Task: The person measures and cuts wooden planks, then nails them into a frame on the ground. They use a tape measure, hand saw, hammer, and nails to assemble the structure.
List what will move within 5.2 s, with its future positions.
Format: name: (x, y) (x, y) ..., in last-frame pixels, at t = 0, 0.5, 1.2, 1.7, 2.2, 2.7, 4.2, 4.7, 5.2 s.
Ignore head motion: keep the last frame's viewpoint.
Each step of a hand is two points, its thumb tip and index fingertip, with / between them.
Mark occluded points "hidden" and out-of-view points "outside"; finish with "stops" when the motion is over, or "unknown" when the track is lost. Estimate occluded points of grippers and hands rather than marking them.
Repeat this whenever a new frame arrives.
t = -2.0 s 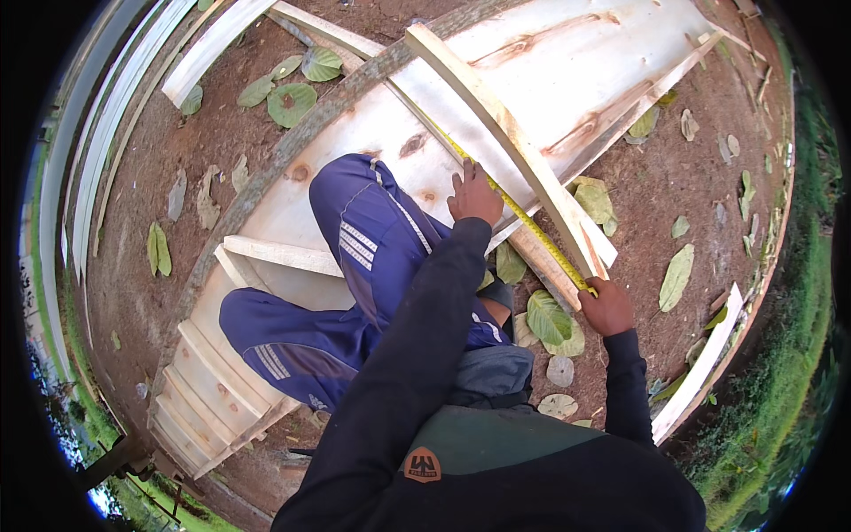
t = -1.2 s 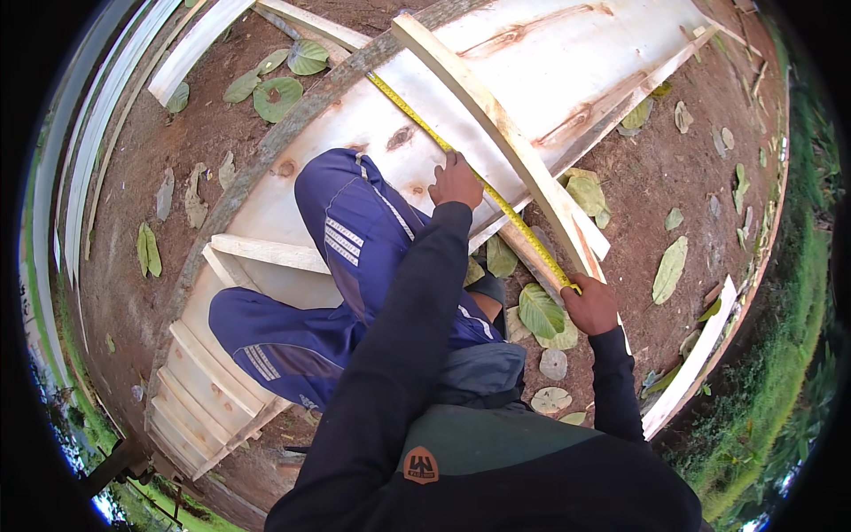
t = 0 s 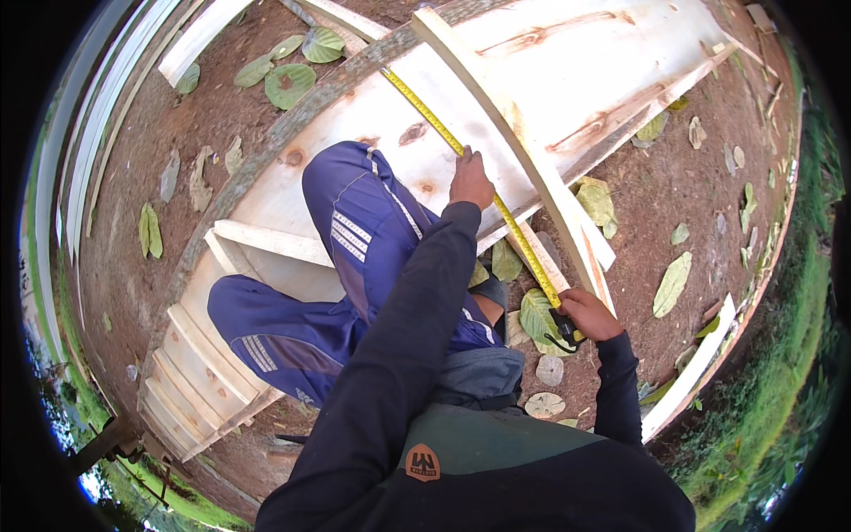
yellow and black tape measure: (499, 202) (492, 203) (491, 192) (488, 189) (480, 192) (487, 192) (483, 185) (475, 173) (419, 139)
left hand: (481, 182)/(476, 156) (476, 172)/(463, 148) (478, 185)/(474, 178) (487, 191)/(485, 191) (457, 152)/(459, 153) (458, 145)/(460, 147) (456, 148)/(456, 145) (451, 135)/(452, 135) (413, 136)/(423, 134)
right hand: (561, 305)/(560, 310) (555, 298)/(554, 305) (565, 290)/(562, 298) (563, 297)/(559, 299) (562, 308)/(557, 308) (559, 303)/(556, 296) (557, 291)/(554, 286) (555, 290)/(552, 284) (516, 259)/(511, 245)

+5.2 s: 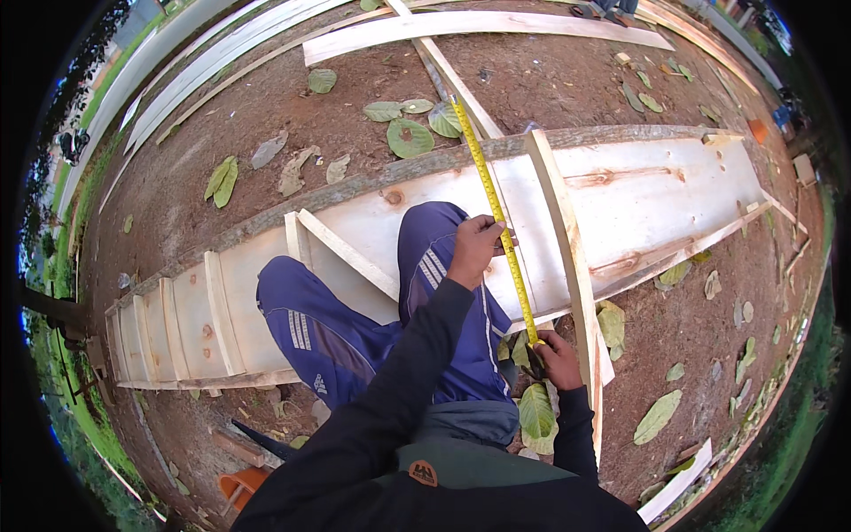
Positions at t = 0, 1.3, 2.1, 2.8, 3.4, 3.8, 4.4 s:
yellow and black tape measure: (501, 226) (530, 279) (633, 127) hidden hidden (385, 18) (270, 199)
long pale wooden plank: (572, 253) (568, 232) (675, 165) (680, 24) (418, 52) (271, 221) (245, 359)
left hand: (502, 221)/(507, 223) (467, 223)/(476, 224) (482, 218)/(492, 218) (436, 228)/(442, 224) (275, 230)/(286, 221) (249, 394)/(251, 391) (286, 498)/(273, 502)
right hand: (537, 346)/(535, 336) (576, 330)/(580, 325) (682, 216)/(680, 215) unknown

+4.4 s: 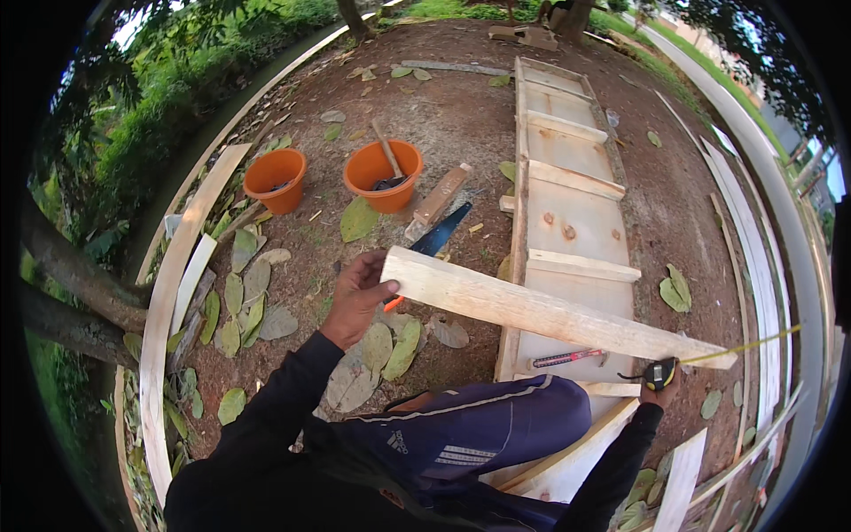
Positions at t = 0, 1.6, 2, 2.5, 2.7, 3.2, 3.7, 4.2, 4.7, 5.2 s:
yellow and black tape measure: (660, 372) (484, 277) (469, 268) (472, 218) (512, 225) (430, 258) (430, 259) (413, 249) (388, 295) (400, 294)
long pale wooden plank: (558, 319) (480, 291) (487, 293) (508, 295) (506, 294) (496, 292) (498, 288) (465, 299) (459, 305) (460, 309)
short brown wood block: (440, 197) (440, 197) (440, 197) (440, 184) (442, 189) (303, 282) (349, 270) (346, 279) stops
left hand: (396, 289)/(390, 258) (374, 242)/(379, 246) (421, 236)/(420, 221) (440, 208)/(426, 194) (431, 211)/(418, 196) (305, 318)/(286, 300) (351, 291)/(331, 272) (344, 267)/(344, 273) (320, 283)/(327, 281) (321, 279)/(324, 278)
right hand: (675, 367)/(669, 359) (552, 334)/(557, 335) (536, 325)/(537, 326) (525, 309)/(524, 309) (532, 313)/(527, 315) (511, 313)/(512, 311) (507, 304)/(511, 304) (498, 317)/(501, 314) (494, 321)/(500, 321) (497, 321)/(502, 321)

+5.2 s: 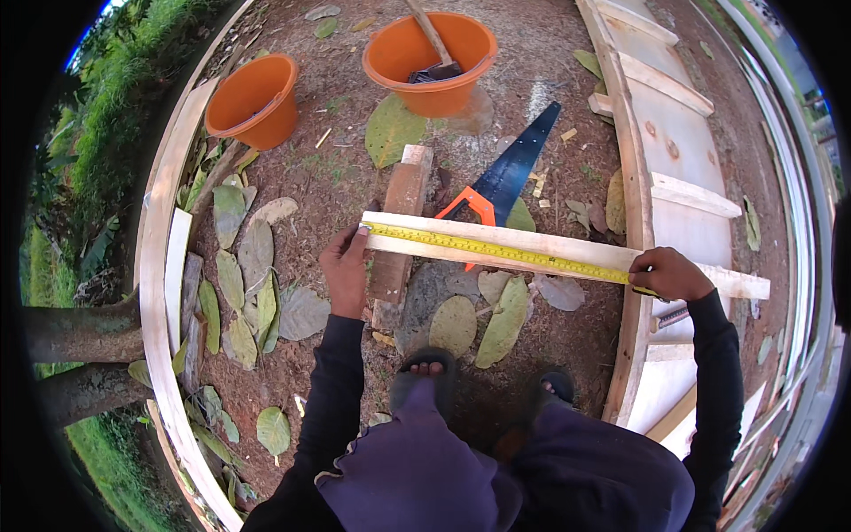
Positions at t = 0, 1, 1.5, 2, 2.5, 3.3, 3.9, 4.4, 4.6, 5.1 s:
yellow and black tape measure: (521, 255) (594, 256) (612, 260) (613, 245) (659, 272) (673, 348) (677, 405) stops
long pale wooden plank: (569, 254) (591, 267) (591, 267) (591, 267) (565, 262) (587, 262) (587, 263) (591, 259) (598, 262) (601, 258)
hand saw with orange handle: (497, 189) (497, 189) (497, 189) (497, 189) (497, 189) (497, 189) (497, 189) (509, 206) (531, 300) (623, 422)
left hand: (359, 230)/(362, 226) (574, 263)/(577, 249) (593, 266)/(592, 252) (596, 267)/(603, 220) (604, 268)/(591, 232) (606, 269)/(574, 249) (608, 269)/(573, 257) (592, 259)/(557, 239) (600, 263)/(562, 245) (599, 259)/(563, 243)
right hand: (633, 279)/(633, 276) (646, 264)/(642, 258) (640, 265)/(641, 262) (618, 249)/(629, 232) (657, 268)/(664, 251) (509, 359)/(520, 338) (494, 321)/(497, 302) (477, 320)/(481, 292) (516, 386)/(523, 360) (619, 493)/(629, 490)

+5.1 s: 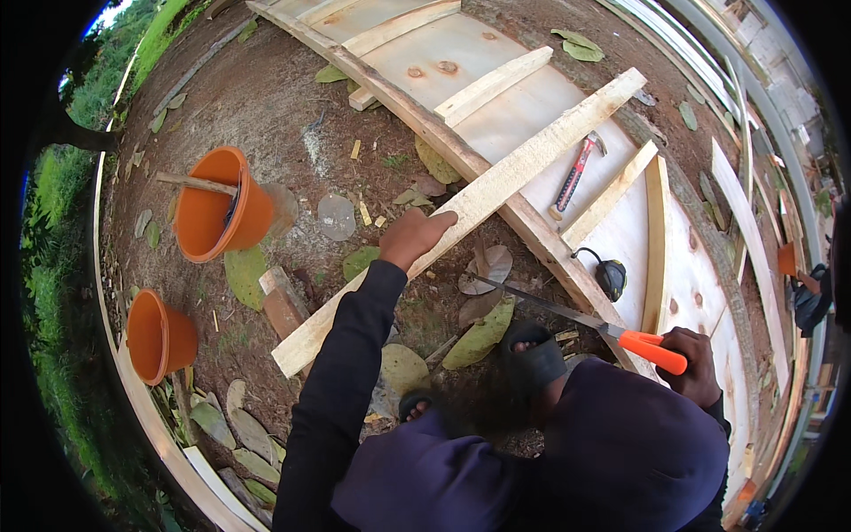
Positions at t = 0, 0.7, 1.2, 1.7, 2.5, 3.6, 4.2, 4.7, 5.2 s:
long pale wooden plank: (472, 206) (479, 189) (479, 197) (479, 199) (479, 202) (472, 199) stops
hand saw with orange handle: (592, 322) (518, 247) (526, 274) (522, 283) (533, 292) (531, 288) (516, 271) (470, 232) (473, 244)
left hand: (454, 219)/(424, 232) (440, 219)/(421, 231) (443, 230)/(412, 237) (443, 228)/(416, 240) (448, 229)/(420, 239) (434, 225)/(413, 238) (420, 227)/(413, 238) (416, 223)/(409, 233) (414, 223)/(406, 234)
right hand: (656, 370)/(662, 359) (570, 313)/(565, 278) (560, 319)/(555, 288) (554, 328)/(548, 299) (558, 331)/(554, 302) (552, 327)/(548, 296) (541, 307)/(538, 279) (505, 270)/(502, 242) (503, 282)/(500, 254)

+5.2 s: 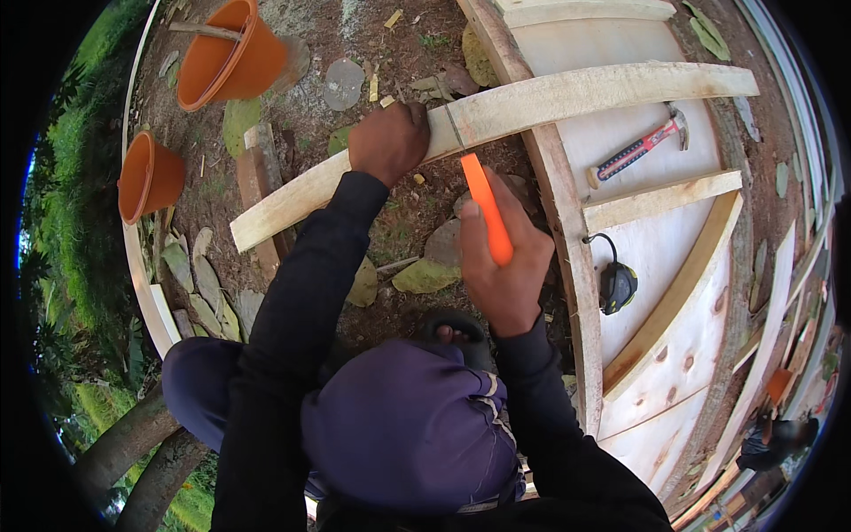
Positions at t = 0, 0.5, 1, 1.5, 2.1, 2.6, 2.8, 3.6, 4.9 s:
long pale wooden plank: (496, 113) (493, 115) (492, 109) (483, 109) (496, 115) (482, 80) (499, 132) (495, 148) (481, 140)
hand saw with orange handle: (471, 165) (507, 287) (510, 288) (495, 215) (478, 201) (515, 272) (508, 324) (505, 294) (491, 276)
left hand: (418, 113)/(408, 123) (418, 113)/(408, 124) (417, 108)/(407, 124) (419, 105)/(409, 118) (411, 117)/(404, 123) (392, 90)/(380, 102) (415, 123)/(404, 134) (423, 141)/(415, 149) (421, 126)/(414, 141)
right hand: (476, 231)/(494, 193) (504, 334)/(527, 294) (517, 343)/(533, 299) (495, 255)/(507, 216) (484, 257)/(498, 217) (522, 331)/(536, 287) (512, 392)/(534, 349) (501, 349)/(524, 303) (498, 329)/(515, 291)

